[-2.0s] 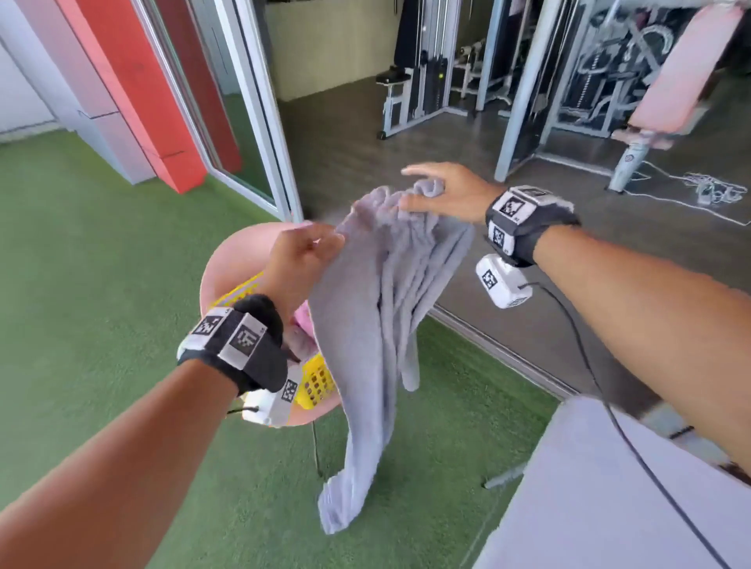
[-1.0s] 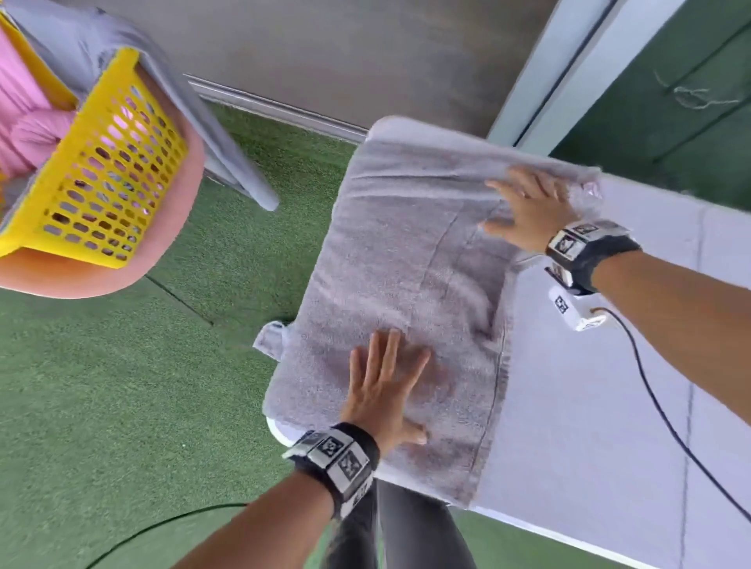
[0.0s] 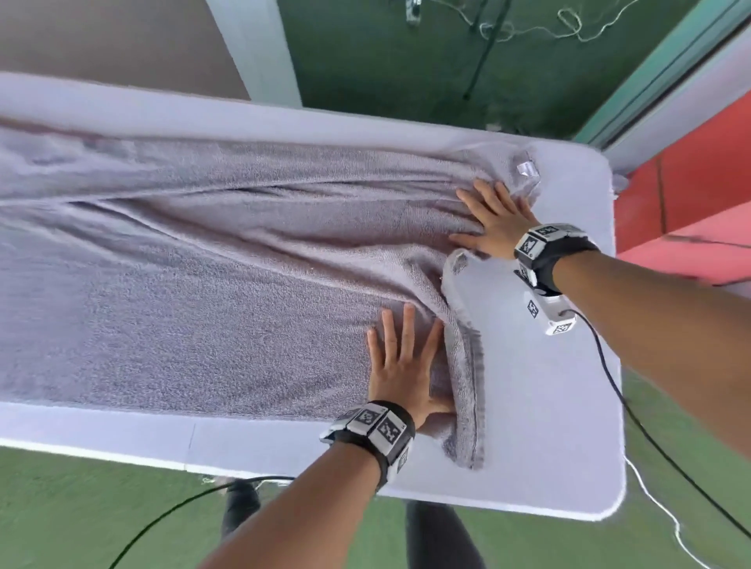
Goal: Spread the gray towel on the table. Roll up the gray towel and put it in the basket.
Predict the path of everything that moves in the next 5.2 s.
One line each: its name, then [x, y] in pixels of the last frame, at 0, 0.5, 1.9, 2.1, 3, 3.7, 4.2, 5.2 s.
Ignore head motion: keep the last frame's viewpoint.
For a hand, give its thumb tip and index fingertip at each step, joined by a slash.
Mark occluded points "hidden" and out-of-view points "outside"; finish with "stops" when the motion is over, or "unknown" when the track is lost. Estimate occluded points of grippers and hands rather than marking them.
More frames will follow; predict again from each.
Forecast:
gray towel: [241, 276] [278, 271] [230, 303] [220, 319] [135, 322] [4, 314] outside outside
left hand: [458, 409]/[437, 316] [415, 393]/[409, 373] [210, 467]/[229, 457] [114, 451]/[135, 429] outside outside unknown
right hand: [451, 237]/[461, 192] [531, 325]/[520, 312] [420, 538]/[420, 526] [282, 485]/[286, 480] outside outside unknown

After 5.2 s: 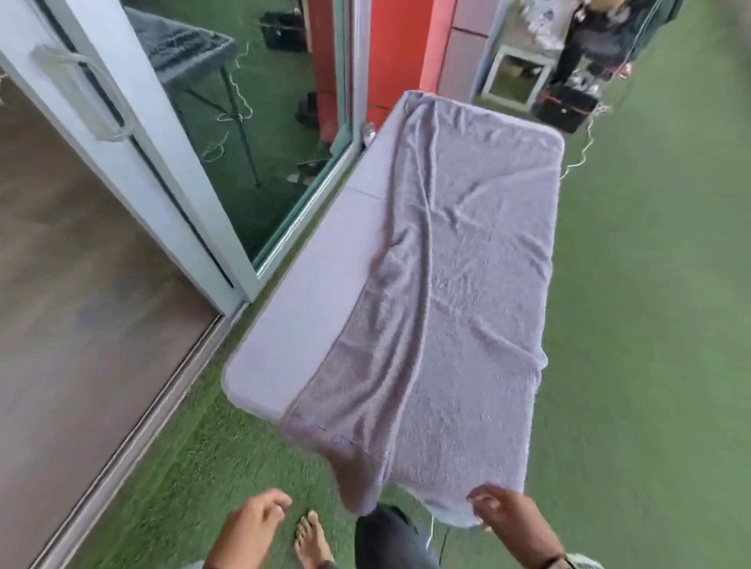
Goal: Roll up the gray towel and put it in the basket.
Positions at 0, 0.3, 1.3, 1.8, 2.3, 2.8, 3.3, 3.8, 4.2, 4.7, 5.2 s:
gray towel: [458, 282] [461, 261] [429, 248] [433, 259] [416, 259] stops

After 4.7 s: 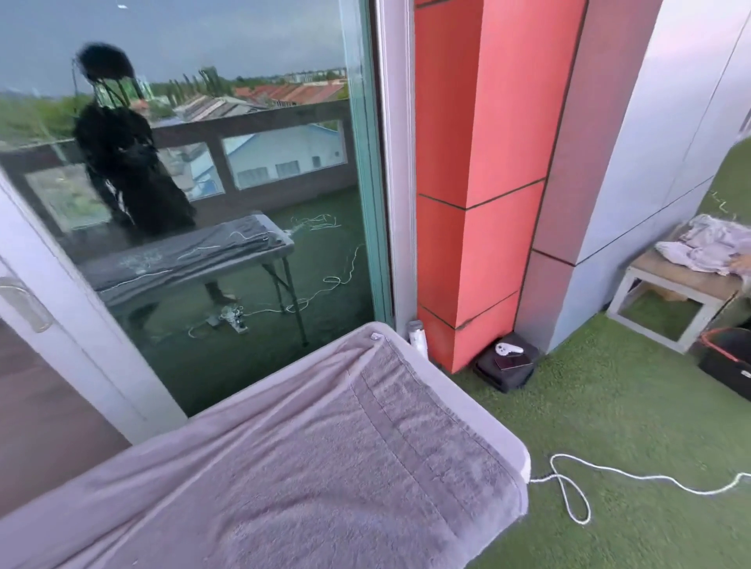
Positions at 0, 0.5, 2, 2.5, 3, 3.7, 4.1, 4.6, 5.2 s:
gray towel: [305, 481] [305, 481] [305, 481] hidden hidden hidden [301, 429] [308, 434] [319, 424]

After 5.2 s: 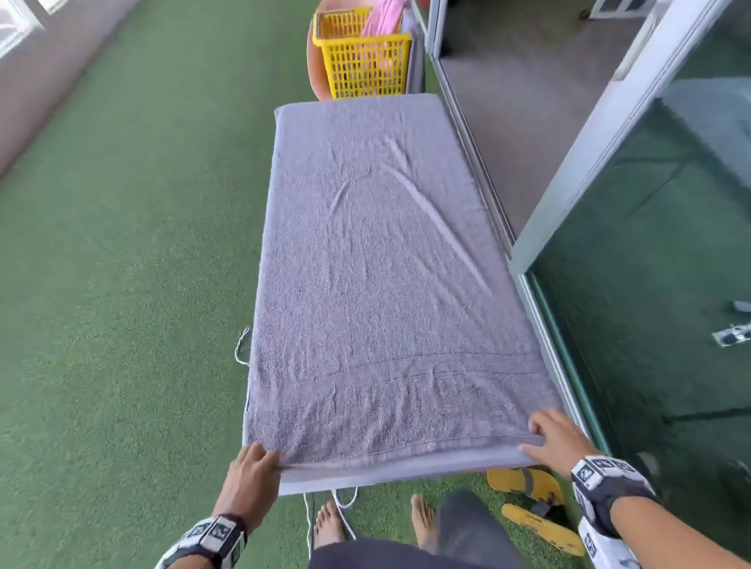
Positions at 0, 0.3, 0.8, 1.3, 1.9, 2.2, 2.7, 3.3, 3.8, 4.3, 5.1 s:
gray towel: [381, 264] [388, 266] [389, 269] [388, 266] [390, 264] [384, 268] [395, 277] [394, 268] [390, 269] stops
left hand: [271, 472]/[276, 477] [271, 482]/[273, 475] [251, 495]/[266, 480] [240, 513]/[261, 494] [252, 474]/[257, 454] [291, 485]/[293, 469] [290, 488]/[290, 467] [285, 479]/[288, 461] [278, 452]/[278, 455] [280, 472]/[287, 447] [285, 459]/[295, 452]
right hand: [521, 448]/[531, 439] [524, 448]/[532, 447] [547, 444]/[545, 447] [578, 454]/[561, 442] [562, 438]/[560, 425] [565, 461]/[557, 437] [592, 443]/[577, 451] [545, 455]/[535, 434] [549, 428]/[546, 432] [544, 438]/[529, 423] [536, 437]/[524, 425]

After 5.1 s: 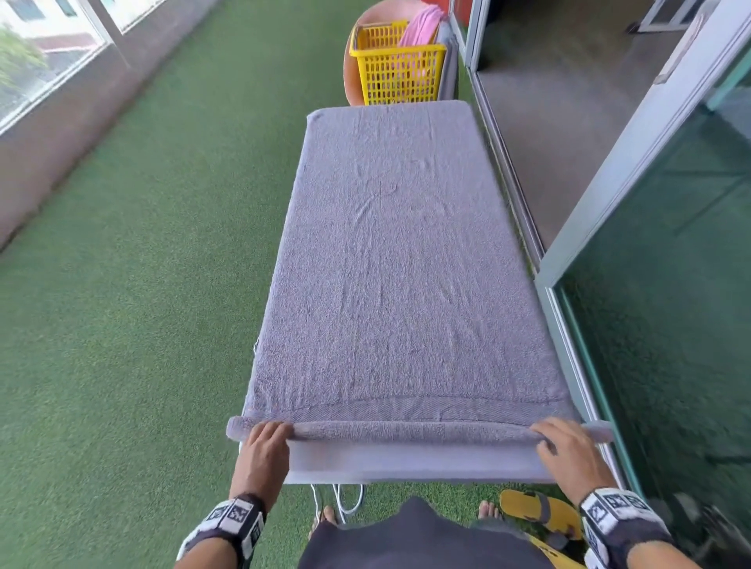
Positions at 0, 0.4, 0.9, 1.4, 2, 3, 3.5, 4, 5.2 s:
left hand: [281, 447]/[291, 441] [289, 449]/[295, 429] [279, 430]/[291, 409] [289, 417]/[293, 425] [292, 429]/[302, 420] [295, 423]/[300, 419] [294, 423]/[301, 417] [285, 427]/[289, 395] [306, 440]/[312, 426]
right hand: [547, 453]/[534, 439] [532, 453]/[522, 437] [541, 438]/[533, 423] [528, 410]/[523, 417] [529, 430]/[520, 415] [520, 410]/[511, 397] [522, 408]/[508, 394] [532, 410]/[513, 386] [517, 418]/[504, 398]

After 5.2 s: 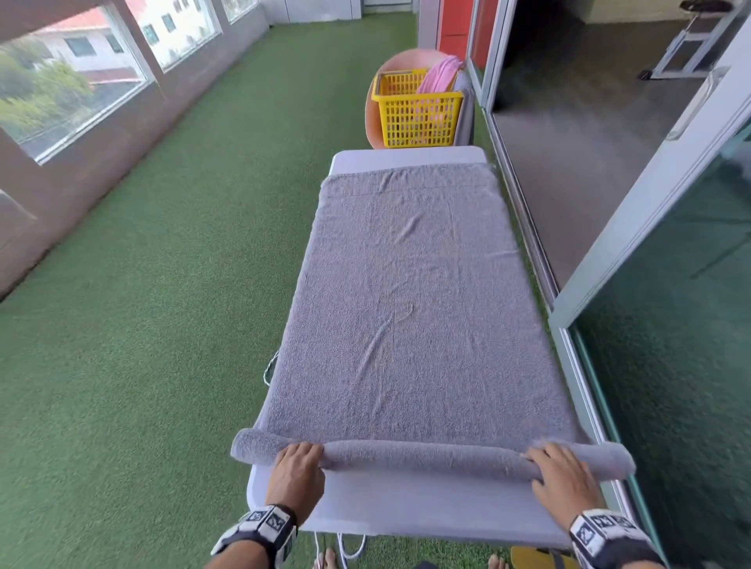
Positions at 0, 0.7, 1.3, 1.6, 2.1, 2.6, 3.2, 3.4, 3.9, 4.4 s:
gray towel: [417, 323] [416, 314] [417, 326] [416, 310] [416, 322] [414, 345] [414, 362] [414, 350] [415, 352] [415, 361]
left hand: [314, 485]/[321, 470] [323, 484]/[316, 448] [324, 497]/[328, 468] [334, 440]/[325, 406] [332, 462]/[325, 427] [321, 503]/[316, 467] [322, 477]/[321, 467] [324, 472]/[317, 434] [332, 483]/[317, 442] [333, 486]/[323, 440]
right hand: [530, 475]/[517, 452] [523, 468]/[519, 435] [524, 482]/[518, 458] [512, 436]/[515, 406] [510, 460]/[507, 422] [532, 500]/[529, 449] [524, 486]/[516, 471] [512, 456]/[516, 426] [511, 473]/[517, 434] [511, 483]/[515, 437]

